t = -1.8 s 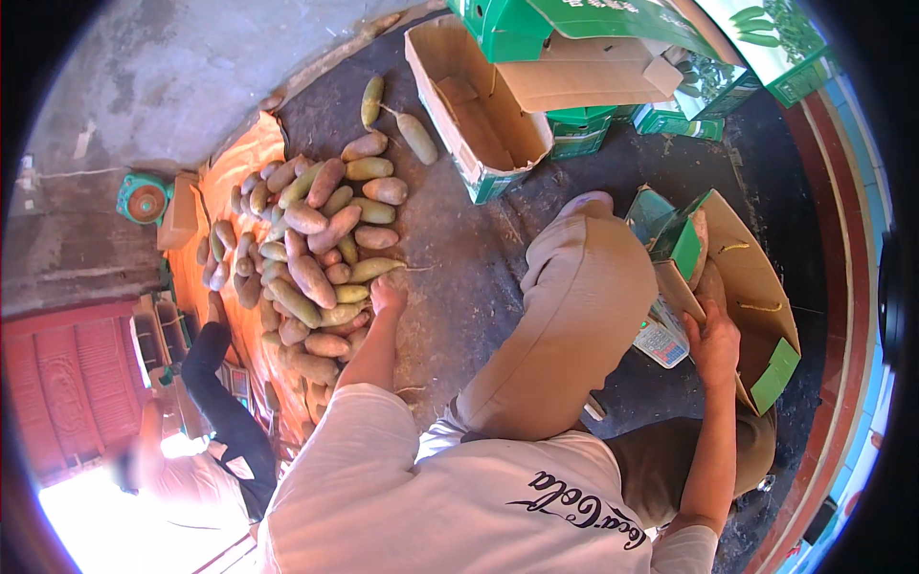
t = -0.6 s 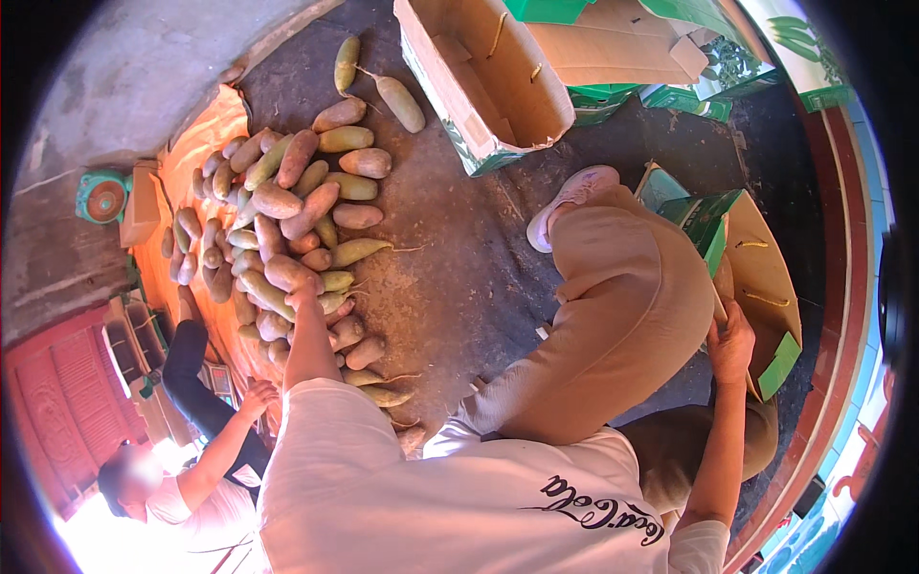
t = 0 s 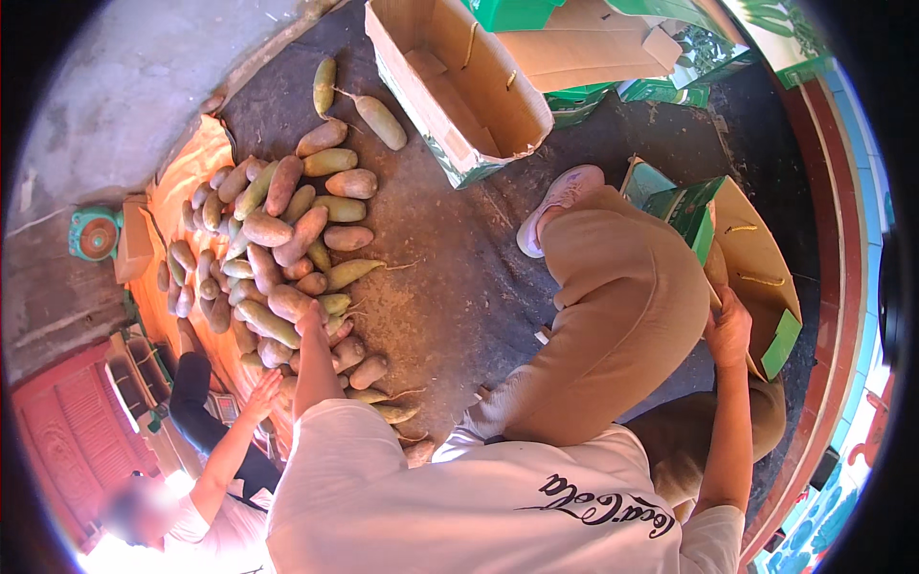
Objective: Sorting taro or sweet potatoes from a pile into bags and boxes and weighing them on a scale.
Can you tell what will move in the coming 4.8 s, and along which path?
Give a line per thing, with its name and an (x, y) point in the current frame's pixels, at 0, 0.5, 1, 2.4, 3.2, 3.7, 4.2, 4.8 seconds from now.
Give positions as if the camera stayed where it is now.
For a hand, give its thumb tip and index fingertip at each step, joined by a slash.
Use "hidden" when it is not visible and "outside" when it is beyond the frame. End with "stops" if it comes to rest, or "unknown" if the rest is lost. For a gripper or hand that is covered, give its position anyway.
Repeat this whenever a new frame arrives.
large brown sweet potato: (293, 304) hidden hidden (723, 253) (719, 270) stops
green cardboard box with yellow handles: (738, 273) (742, 285) (737, 282) (747, 290) (748, 293) (750, 305) (723, 266) (728, 277)
left hand: (319, 297)/(317, 305) (387, 313)/(387, 316) (473, 307)/(461, 301) (755, 290)/(751, 252) (675, 161)/(683, 152) (382, 254)/(384, 248) (392, 283)/(396, 285) (416, 298)/(413, 297)
right hand: (707, 303)/(720, 294) (701, 302)/(713, 292) (690, 298)/(706, 290) (674, 318)/(682, 294) (677, 317)/(687, 299) (799, 337)/(809, 331) (780, 348)/(781, 346) (778, 351)/(780, 350)

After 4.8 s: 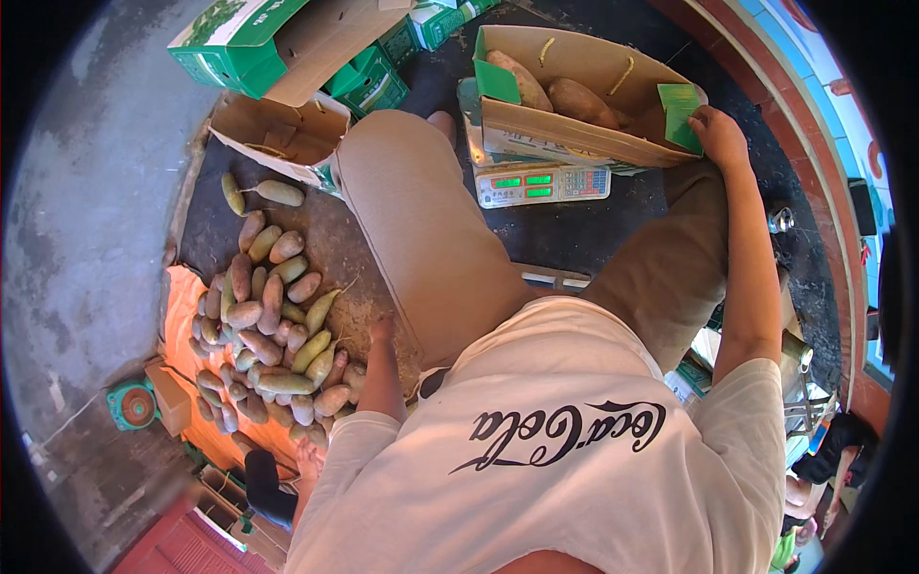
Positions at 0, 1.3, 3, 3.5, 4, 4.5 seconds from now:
green tapered sweet potato: (320, 310) (320, 310) (320, 310) (320, 317) (355, 300) (323, 221)
left hand: (389, 313)/(389, 315) (344, 354)/(330, 359) (356, 308)/(350, 321) (368, 306)/(372, 312) (404, 303)/(414, 308) (261, 273)/(268, 286)
right hand: (691, 119)/(696, 118) (615, 136)/(622, 124) (620, 142)/(629, 134) (629, 143)/(638, 135) (616, 145)/(625, 133) (592, 149)/(604, 138)

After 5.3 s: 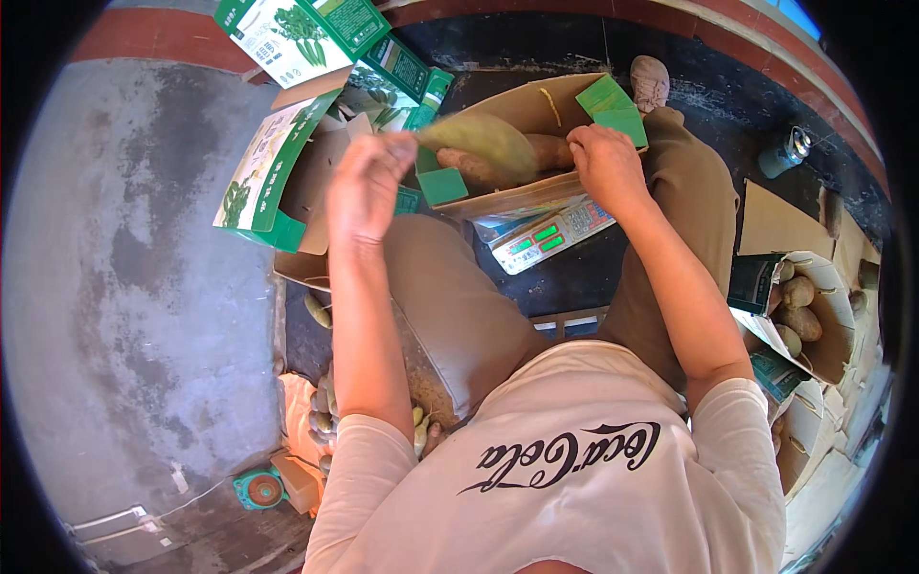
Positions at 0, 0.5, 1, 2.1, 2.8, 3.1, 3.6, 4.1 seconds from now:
green tapered sweet potato: (485, 143) (564, 148) (564, 148) (569, 154) (538, 158) (529, 155) (528, 137) (533, 134)
green cardboard box with yellow handles: (528, 149) (529, 151) (530, 152) (537, 147) (521, 142) (514, 142) (505, 143) (489, 154)
left hand: (374, 142)/(387, 154) (401, 172)/(410, 166) (360, 198)/(374, 188) (336, 228)/(352, 216) (344, 228)/(360, 218) (350, 225)/(365, 217) (351, 218)/(364, 212) (350, 213)/(363, 207)
right hand: (580, 148)/(580, 144) (580, 159)/(584, 157) (581, 167)/(590, 163) (589, 181)/(587, 171) (564, 161)/(557, 162) (551, 154)/(542, 151) (545, 157)/(532, 153) (547, 81)/(550, 71)

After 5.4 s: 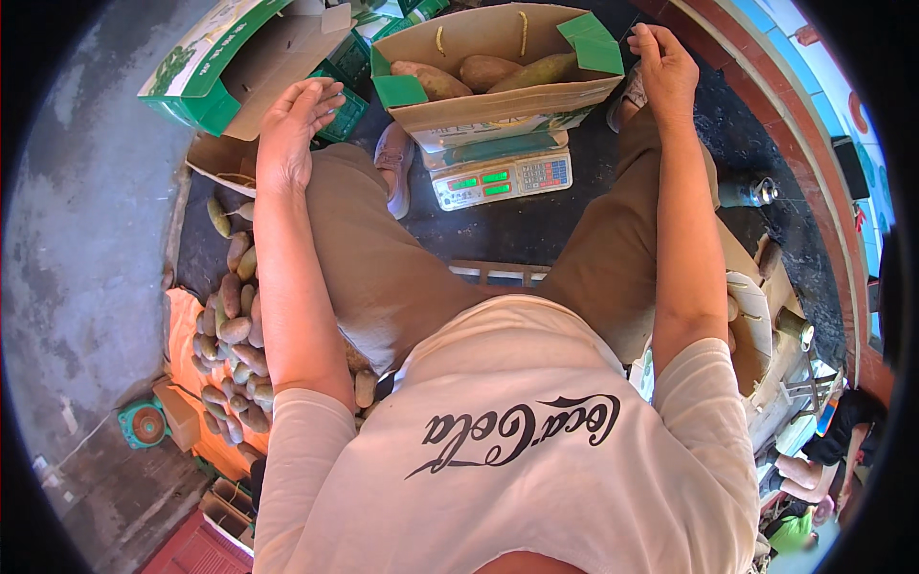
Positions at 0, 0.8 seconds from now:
right hand: (641, 29)/(640, 30) (673, 43)/(664, 41)

